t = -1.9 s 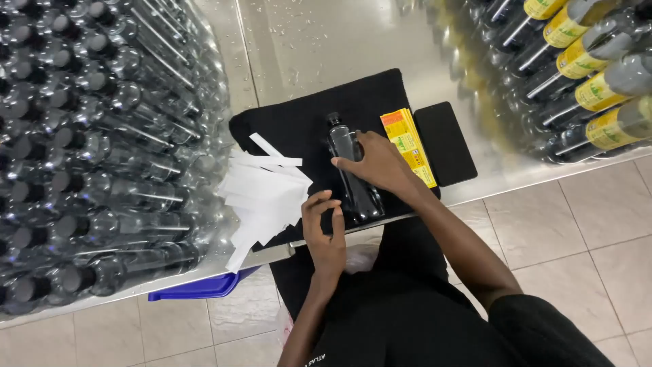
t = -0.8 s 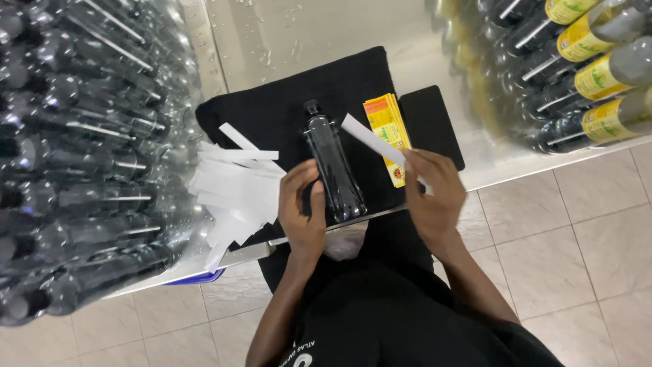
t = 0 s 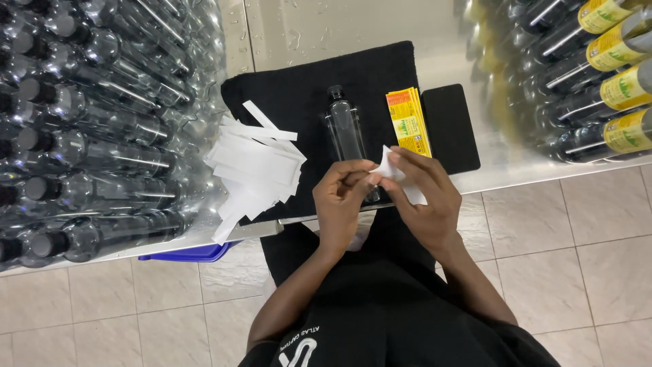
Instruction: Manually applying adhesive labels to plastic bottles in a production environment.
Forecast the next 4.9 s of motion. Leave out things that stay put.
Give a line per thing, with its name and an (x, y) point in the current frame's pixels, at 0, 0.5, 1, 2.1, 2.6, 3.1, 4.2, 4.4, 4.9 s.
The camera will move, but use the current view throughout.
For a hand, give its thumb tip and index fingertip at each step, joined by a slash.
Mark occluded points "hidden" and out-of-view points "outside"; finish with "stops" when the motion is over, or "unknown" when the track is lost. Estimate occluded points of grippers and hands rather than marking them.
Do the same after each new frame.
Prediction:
yellow adhesive label: (397, 174) (410, 178) (393, 174) (419, 207) (382, 186) (445, 153) (373, 174) (378, 180) (376, 159)
white backing paper strip: (395, 173) (409, 178) (380, 167) (411, 213) (297, 170) (245, 166) hidden hidden hidden
left hand: (376, 175)/(369, 162) (390, 177)/(384, 172) (353, 152)/(335, 138) (415, 215)/(423, 197) (247, 152)/(254, 148) (315, 173)/(307, 154) (372, 194)/(343, 137) (365, 204)/(338, 147) (354, 192)/(337, 169)
right hand: (381, 179)/(390, 157) (407, 173)/(409, 173) (457, 197)/(441, 192) (424, 215)/(423, 203) (428, 207)/(426, 200) (469, 169)/(464, 166) (377, 193)/(382, 166) (387, 181)/(392, 171) (384, 164)/(388, 154)

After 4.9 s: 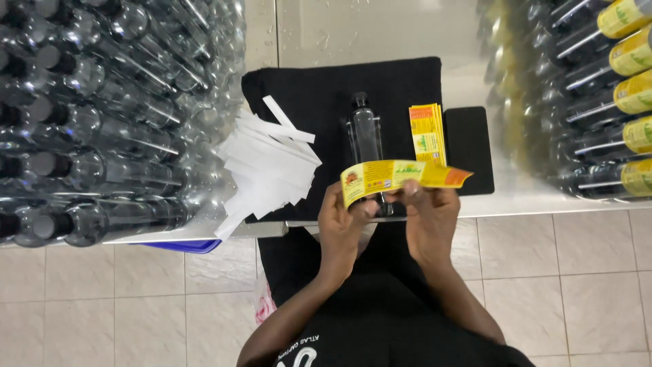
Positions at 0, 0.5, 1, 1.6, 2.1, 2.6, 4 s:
yellow adhesive label: (401, 174) (378, 164) (375, 145) stops
left hand: (373, 205)/(356, 179) (353, 173)/(349, 169) (347, 141)/(344, 137) (347, 144)/(342, 129) (347, 145)/(341, 130) (348, 146)/(342, 131) (350, 142)/(343, 126)
right hand: (408, 181)/(411, 170) (397, 163)/(397, 162) (395, 146)/(399, 149) (393, 143)/(400, 140) (394, 145)/(403, 142) (394, 146)/(403, 143) (381, 146)/(390, 145)

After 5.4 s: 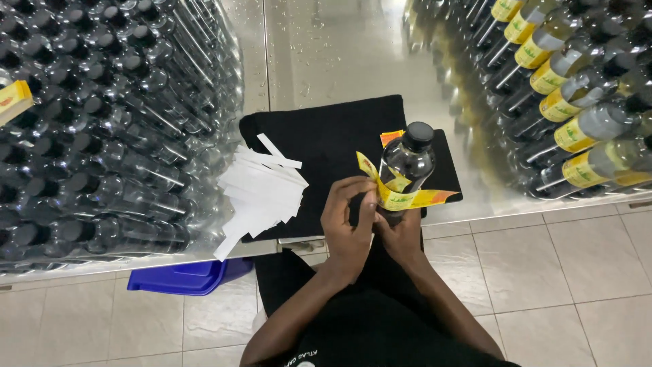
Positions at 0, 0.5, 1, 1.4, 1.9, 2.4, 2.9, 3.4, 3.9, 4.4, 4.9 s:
clear plastic bottle with black cap: (403, 175) (390, 181) (361, 181) (350, 201) (352, 198) (357, 195) (351, 192) (354, 198) (352, 205) (356, 211) (349, 211)
yellow adhesive label: (397, 200) (391, 205) (374, 200) (365, 225) (360, 207) (366, 200) (356, 189) (359, 199) (356, 207) (359, 214) (352, 219)
left hand: (373, 195)/(373, 186) (363, 197)/(366, 176) (349, 185)/(354, 159) (333, 211)/(342, 158) (326, 189)/(330, 162) (358, 195)/(344, 166) (342, 180)/(342, 168) (358, 187)/(350, 171) (366, 202)/(348, 179) (363, 211)/(350, 187) (361, 218)/(353, 183)
right hand: (367, 215)/(391, 186) (359, 215)/(392, 184) (358, 214)/(381, 183) (353, 232)/(379, 203) (348, 245)/(359, 205) (370, 230)/(369, 209) (366, 202)/(361, 215) (387, 193)/(391, 187) (382, 191)/(387, 196) (380, 190)/(385, 196) (367, 200)/(371, 205)

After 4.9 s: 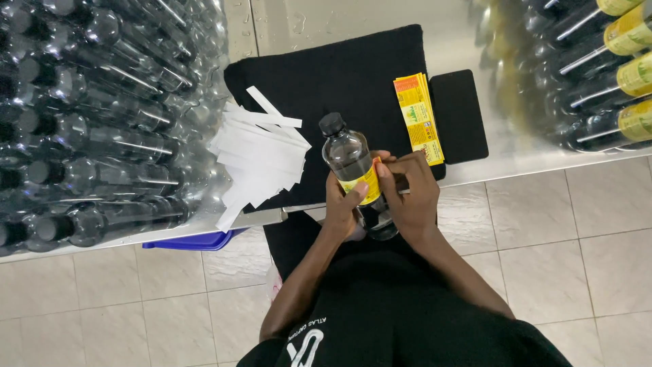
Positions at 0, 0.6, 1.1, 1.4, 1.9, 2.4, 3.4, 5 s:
clear plastic bottle with black cap: (358, 178) (350, 188) (350, 194) (354, 194) (347, 173) (350, 177) (426, 76) hidden
yellow adhesive label: (362, 188) (353, 193) (352, 200) (355, 203) (350, 177) (352, 182) (416, 88) hidden
left hand: (372, 187)/(362, 143) (372, 197)/(362, 147) (358, 200)/(362, 157) (359, 200)/(365, 154) (362, 179)/(350, 144) (373, 199)/(349, 144) (390, 161)/(344, 104) (351, 170)/(349, 163)
right hand: (379, 166)/(384, 170) (374, 176)/(375, 176) (372, 183)/(372, 171) (370, 184)/(372, 170) (367, 207)/(365, 183) (367, 210)/(365, 187) (392, 121)/(420, 95) unknown

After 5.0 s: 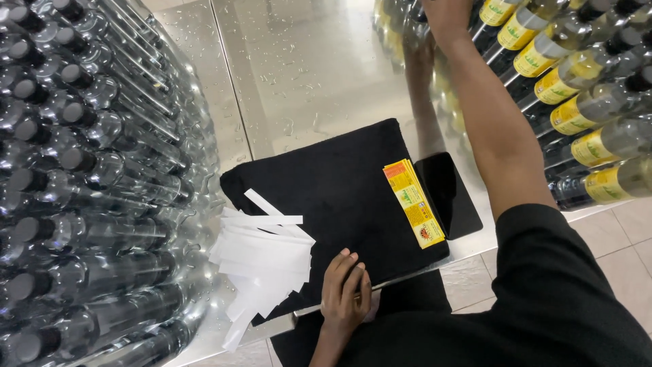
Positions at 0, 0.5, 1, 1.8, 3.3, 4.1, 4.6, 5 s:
clear plastic bottle with black cap: hidden hidden hidden (153, 186) (355, 235) stops
yellow adhesive label: (413, 203) (413, 203) (413, 203) (413, 203) (413, 203) (416, 210) (419, 238) (418, 263)
white backing paper strip: hidden hidden hidden hidden hidden hidden (423, 244) (423, 270)
left hand: (364, 272)/(362, 265) (369, 274)/(367, 269) (370, 276)/(367, 272) outside (329, 279)/(325, 266) (349, 283)/(346, 271) (384, 270)/(364, 242) (391, 264)/(377, 248)

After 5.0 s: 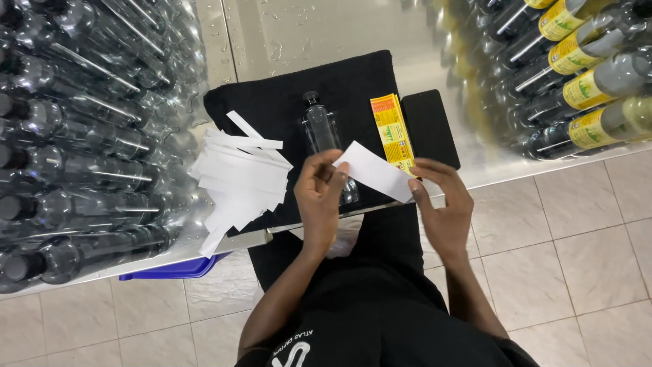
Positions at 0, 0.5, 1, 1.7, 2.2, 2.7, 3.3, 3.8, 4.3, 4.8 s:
yellow adhesive label: (376, 171) (386, 187) (390, 184) (390, 206) (430, 197) (382, 213) (411, 193) (318, 179) (330, 179) (336, 168)
white backing paper strip: (375, 171) (384, 187) (387, 184) (391, 214) (426, 202) (381, 219) (239, 171) (234, 168) hidden hidden
left hand: (347, 167)/(338, 154) (370, 186)/(365, 177) (362, 183)/(356, 176) (375, 190)/(356, 170) (400, 237)/(398, 206) (380, 216)/(382, 200) (194, 170)/(196, 162) (280, 188)/(307, 170) (303, 179)/(303, 166) (311, 176)/(312, 174)
right hand: (408, 182)/(411, 172) (369, 193)/(375, 172) (405, 178)/(407, 179) (420, 192)/(418, 177) (459, 189)/(456, 184) (389, 215)/(387, 209) (467, 192)/(470, 187) (365, 215)/(356, 218) (391, 190)/(388, 168) (362, 170)/(362, 170)

